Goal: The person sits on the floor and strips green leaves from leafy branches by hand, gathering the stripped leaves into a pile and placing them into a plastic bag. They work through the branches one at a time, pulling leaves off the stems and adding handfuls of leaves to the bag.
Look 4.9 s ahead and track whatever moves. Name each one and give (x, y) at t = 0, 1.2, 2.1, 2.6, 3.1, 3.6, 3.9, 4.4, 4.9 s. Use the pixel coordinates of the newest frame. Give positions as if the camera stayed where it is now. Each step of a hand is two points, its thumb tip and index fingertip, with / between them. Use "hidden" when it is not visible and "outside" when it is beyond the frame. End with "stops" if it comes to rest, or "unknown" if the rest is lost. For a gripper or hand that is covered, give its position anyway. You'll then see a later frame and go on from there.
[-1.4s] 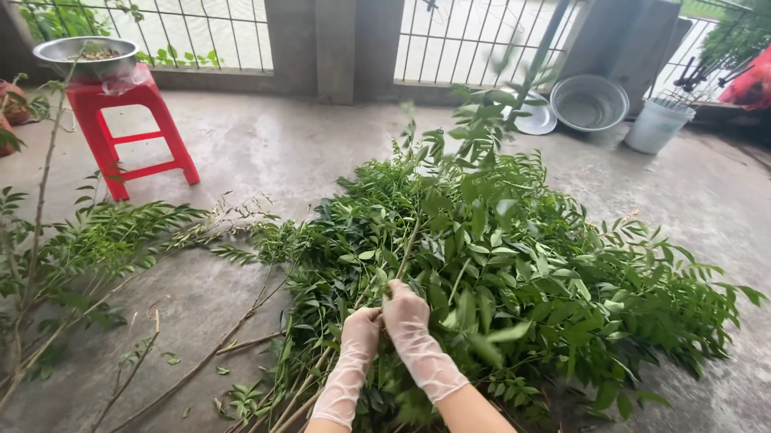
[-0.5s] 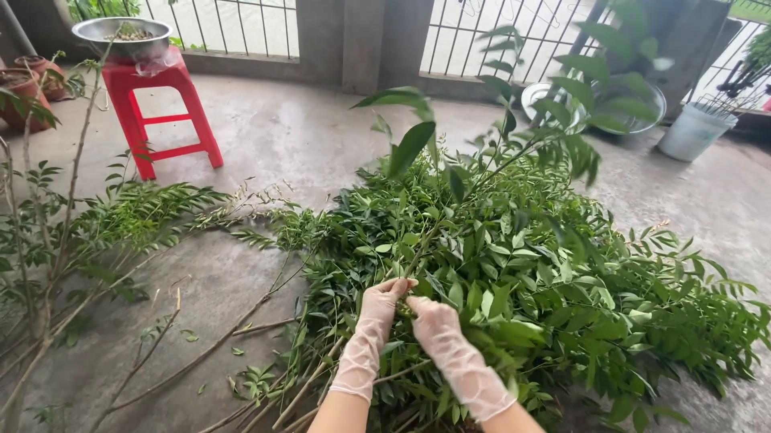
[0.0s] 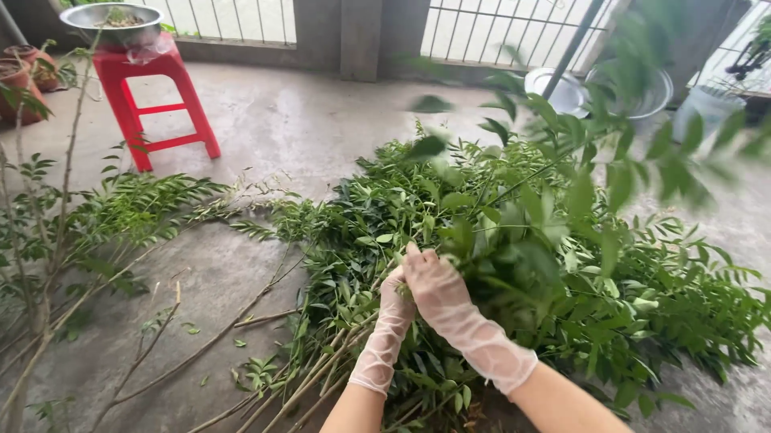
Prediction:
long leafy branch: (452, 235) (442, 237) (451, 230) (442, 246) (453, 249) (457, 262) (442, 267) (445, 272) (435, 293)
bunch of stripped green leaves: (512, 267) (519, 298) (538, 253) (534, 295) (540, 307) (564, 308) (578, 279) (620, 274) (596, 303)
left hand: (416, 271)/(421, 261) (430, 265)/(432, 262) (426, 266)/(435, 272) (430, 272)/(427, 270) (431, 278)/(428, 277) (439, 289)/(443, 281) (437, 282)/(433, 276) (444, 285)/(441, 279) (433, 295)/(433, 294)
right hand: (421, 270)/(415, 260) (443, 288)/(437, 275) (463, 239)/(461, 218) (445, 263)/(444, 252) (446, 278)/(444, 278) (454, 281)/(457, 285) (502, 244)/(485, 237) (517, 254)/(503, 245) (504, 282)/(497, 277)

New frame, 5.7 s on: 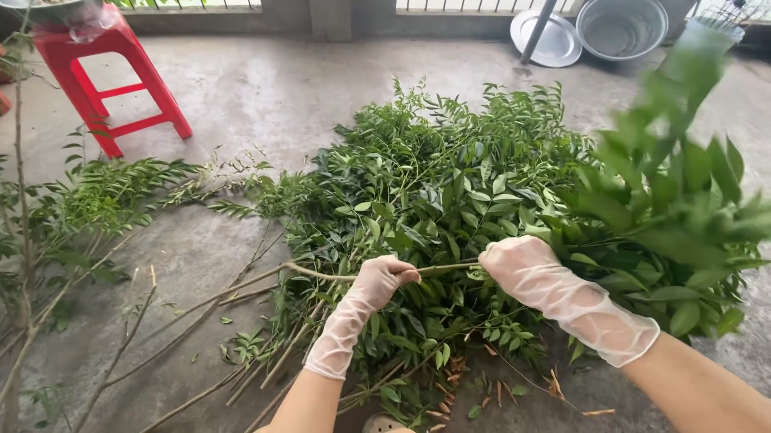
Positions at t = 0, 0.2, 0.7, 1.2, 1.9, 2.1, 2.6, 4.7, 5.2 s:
long leafy branch: (379, 275) (377, 268) (314, 254) (309, 259) (164, 341) (164, 341) (197, 325) hidden hidden
forked branch with leafy tip: (245, 269) (245, 269) (245, 269) (245, 269) (245, 269) (245, 269) (245, 269) (245, 269) (184, 218)
bunch of stripped green leaves: (638, 229) (611, 285) (522, 331) (535, 241) (489, 315) (478, 321) (395, 294) hidden hidden
left hand: (417, 277)/(417, 277) (415, 261)/(412, 256) (376, 280)/(373, 275) (338, 278)/(333, 281) (286, 260)/(276, 244) (176, 339)/(168, 338) (174, 419)/(162, 417) (198, 334)/(187, 329) (201, 316)/(204, 321)
right hand: (495, 260)/(495, 258) (503, 250)/(492, 251) (459, 301)/(459, 298) (452, 305)/(437, 302) (451, 278)/(449, 266) (462, 273)/(460, 269) (395, 263)/(394, 263) unknown

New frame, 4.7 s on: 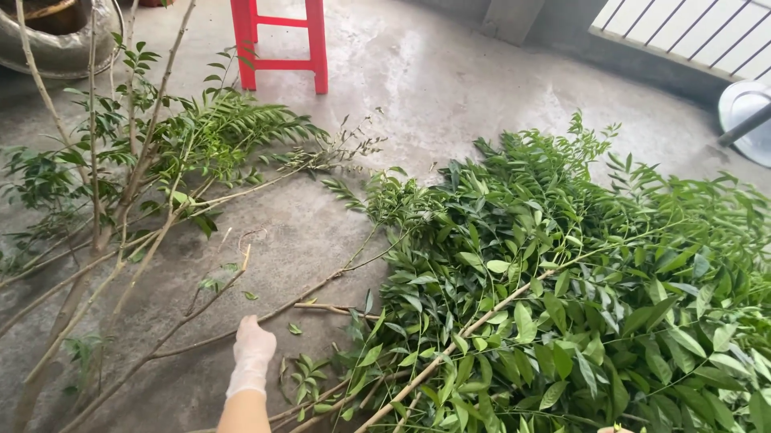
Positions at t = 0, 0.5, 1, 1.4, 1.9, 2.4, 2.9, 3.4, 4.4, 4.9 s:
forked branch with leafy tip: (331, 277) (338, 283) (297, 227) (297, 263) (320, 289) (366, 285) (350, 276) (319, 279) (358, 254) (335, 228)
bunch of stripped green leaves: hidden hidden hidden (414, 405) (353, 402) (629, 294) (516, 383) (520, 331) (417, 375) (423, 367)
left hand: (262, 333)/(253, 320) (273, 316)/(273, 319) (233, 290)/(225, 285) (212, 344)/(206, 334) (324, 240)/(321, 216) (423, 265)/(399, 247) (364, 250)/(363, 240) (315, 247)/(316, 246) (414, 238)/(404, 223) (350, 207)/(351, 199)

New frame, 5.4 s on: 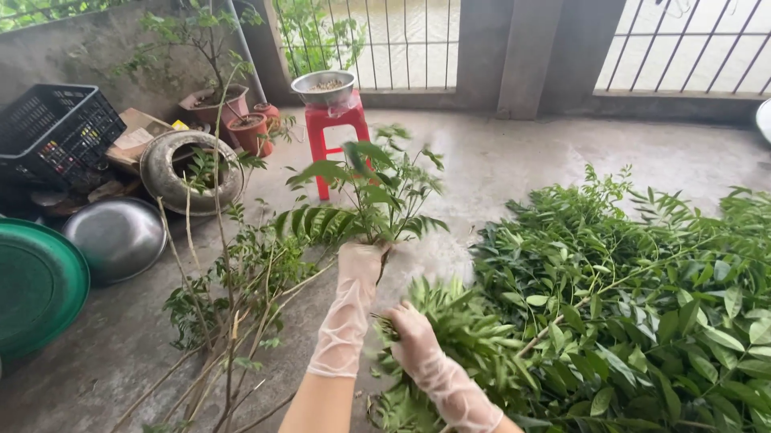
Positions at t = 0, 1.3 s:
forked branch with leafy tip: (382, 267) (418, 294)
bunch of stripped green leaves: (452, 343) (540, 347)
left hand: (393, 243)/(395, 246) (413, 262)/(419, 255)
right hand: (404, 313)/(391, 303) (442, 309)/(437, 291)

